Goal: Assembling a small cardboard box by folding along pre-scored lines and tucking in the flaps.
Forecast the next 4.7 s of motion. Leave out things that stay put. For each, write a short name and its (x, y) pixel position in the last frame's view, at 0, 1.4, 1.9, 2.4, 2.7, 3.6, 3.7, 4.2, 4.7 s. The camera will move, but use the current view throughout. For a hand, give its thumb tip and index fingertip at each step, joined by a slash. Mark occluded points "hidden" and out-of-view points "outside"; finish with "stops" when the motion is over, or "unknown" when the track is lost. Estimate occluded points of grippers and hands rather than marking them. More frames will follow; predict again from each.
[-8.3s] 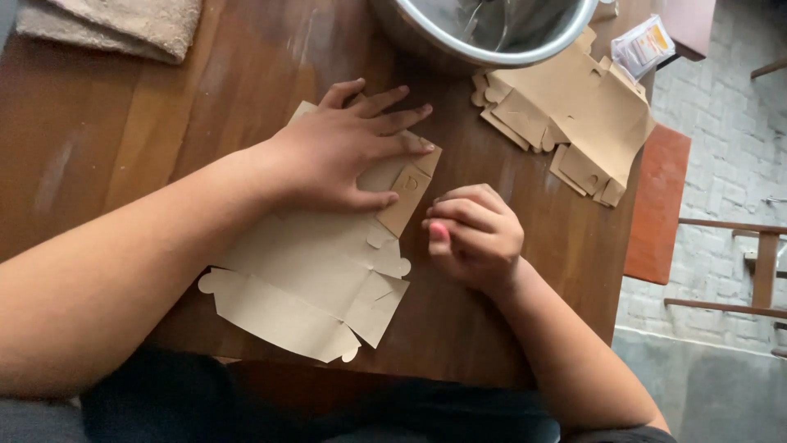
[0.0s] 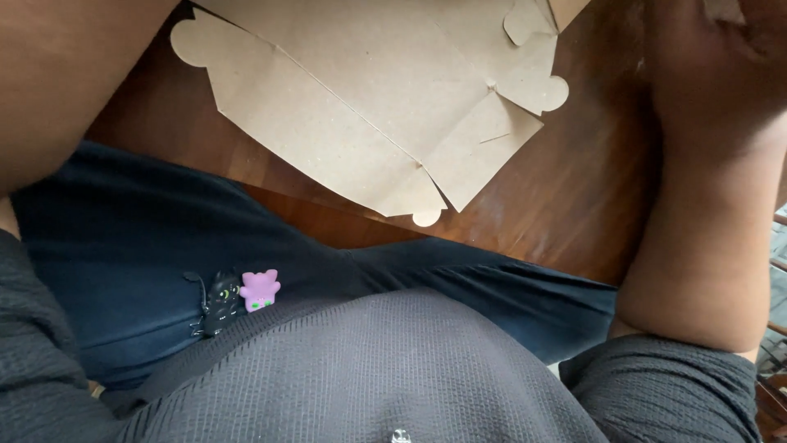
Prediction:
flat die-cut cardboard box blank: (375, 55) (372, 39) (356, 5) outside outside outside outside outside outside
right hand: outside/(642, 50) outside/(617, 70) outside/(672, 53) outside/(630, 15) outside outside outside outside/(613, 27) outside

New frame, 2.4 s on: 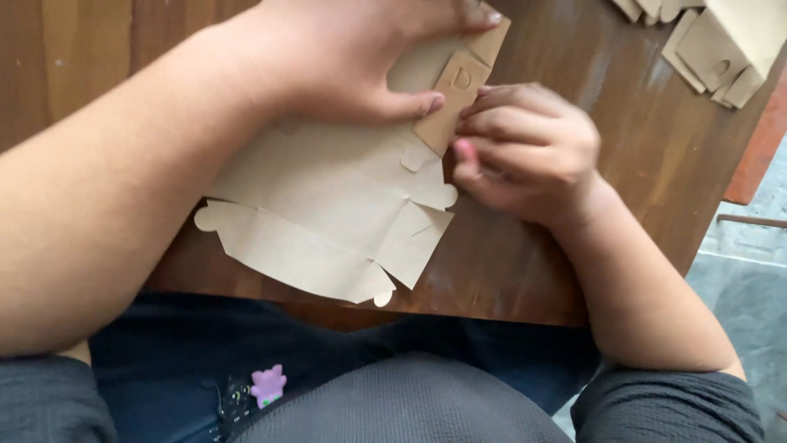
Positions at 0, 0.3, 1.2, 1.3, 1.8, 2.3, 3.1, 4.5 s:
right hand: (460, 141)/(475, 153) (467, 111)/(475, 129) (477, 91)/(489, 115) (491, 88)/(493, 106) (448, 144)/(468, 160) (475, 141)/(476, 145) (492, 99)/(490, 108) (455, 143)/(465, 156)

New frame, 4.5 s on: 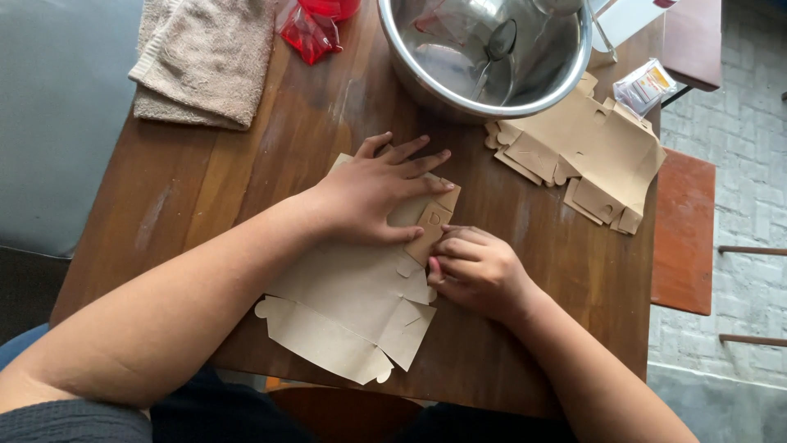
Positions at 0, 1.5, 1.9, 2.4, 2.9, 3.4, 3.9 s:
right hand: (431, 258)/(439, 266) (452, 218)/(459, 226) (430, 259)/(436, 270) (446, 230)/(451, 236) (436, 250)/(443, 258) (441, 245)/(443, 249) (439, 239)/(443, 244)

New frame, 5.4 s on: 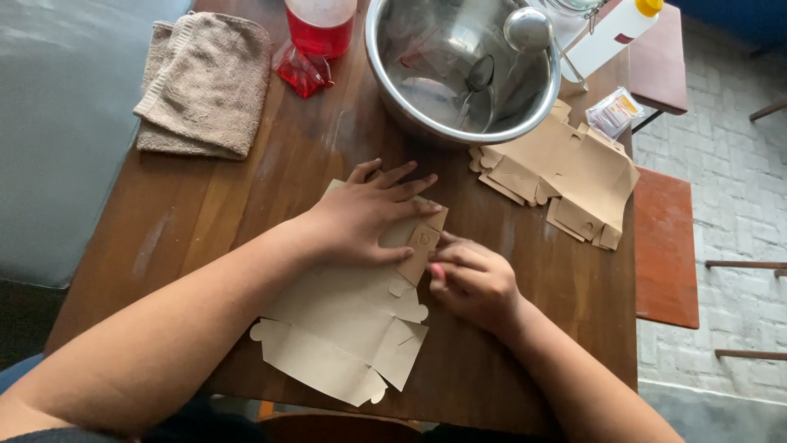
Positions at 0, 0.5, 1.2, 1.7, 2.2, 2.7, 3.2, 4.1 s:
right hand: (429, 270)/(432, 273) (423, 287)/(427, 294) (418, 299)/(422, 308) (419, 295)/(424, 306) (434, 260)/(437, 271) (425, 278)/(428, 286) (432, 253)/(438, 263) (418, 288)/(425, 294)

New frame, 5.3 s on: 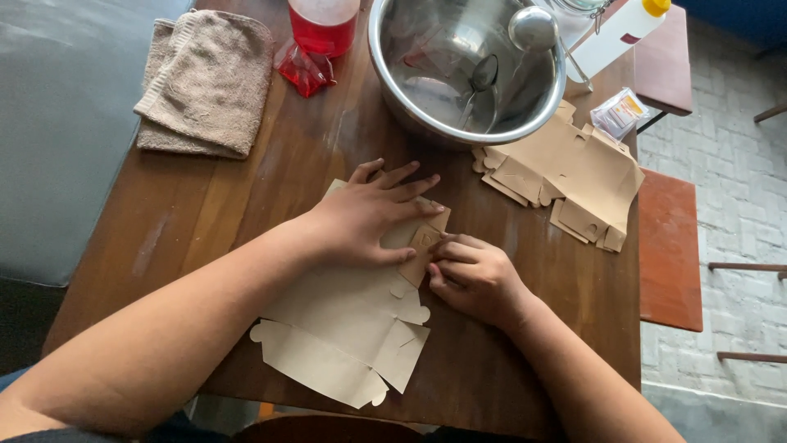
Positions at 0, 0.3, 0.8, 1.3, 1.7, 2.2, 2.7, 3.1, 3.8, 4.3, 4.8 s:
right hand: (429, 266)/(438, 276) (436, 245)/(445, 255) (422, 280)/(431, 290) (434, 246)/(444, 258) (424, 280)/(431, 287) (428, 262)/(441, 273) (442, 240)/(450, 251) (419, 284)/(429, 292) (432, 248)/(444, 256) (413, 292)/(423, 294) (420, 281)/(434, 286)

